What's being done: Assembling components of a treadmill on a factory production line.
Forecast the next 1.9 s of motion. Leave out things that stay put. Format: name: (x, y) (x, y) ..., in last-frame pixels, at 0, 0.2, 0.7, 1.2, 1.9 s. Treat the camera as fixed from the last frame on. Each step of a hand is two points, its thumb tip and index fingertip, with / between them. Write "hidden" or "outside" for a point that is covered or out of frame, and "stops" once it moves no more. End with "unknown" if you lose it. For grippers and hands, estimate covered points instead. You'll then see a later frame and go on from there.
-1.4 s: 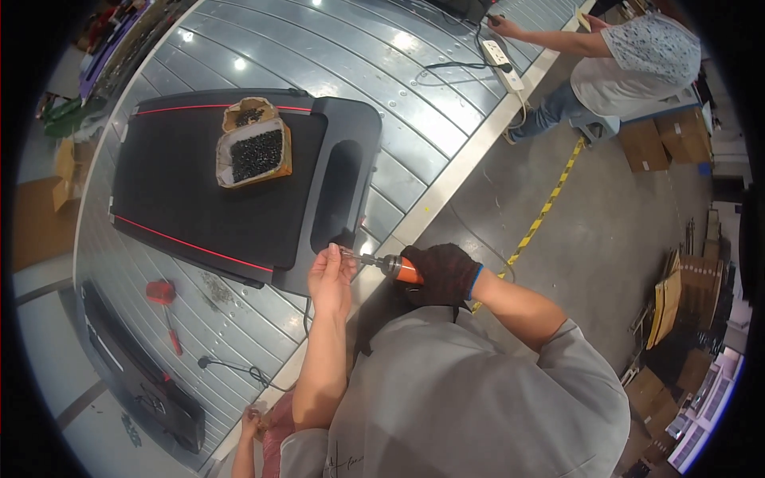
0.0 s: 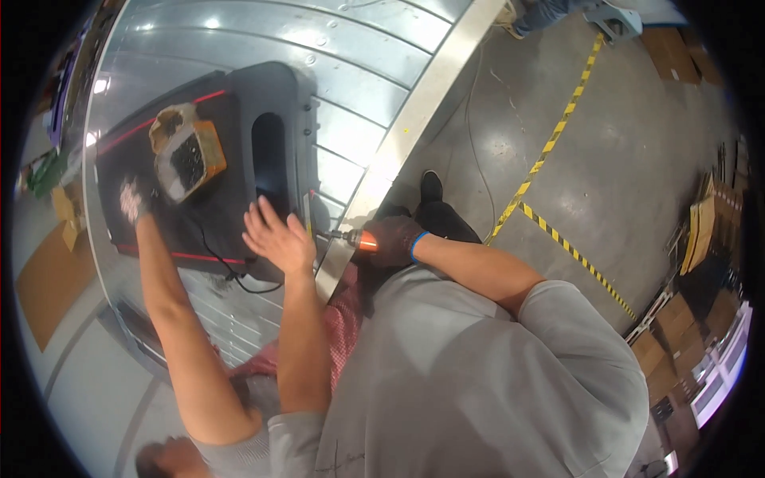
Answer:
orange and black power screwdriver: (363, 240) (365, 237) (385, 201) (405, 158) (388, 153)
left hand: (290, 214)/(262, 199) (294, 212)/(262, 196) (196, 160)/(195, 158) (214, 149)/(210, 147) (275, 161)/(277, 156)
right hand: (379, 258)/(373, 240) (378, 251)/(373, 238) (392, 229)/(394, 201) (396, 185)/(413, 156) (402, 184)/(397, 146)

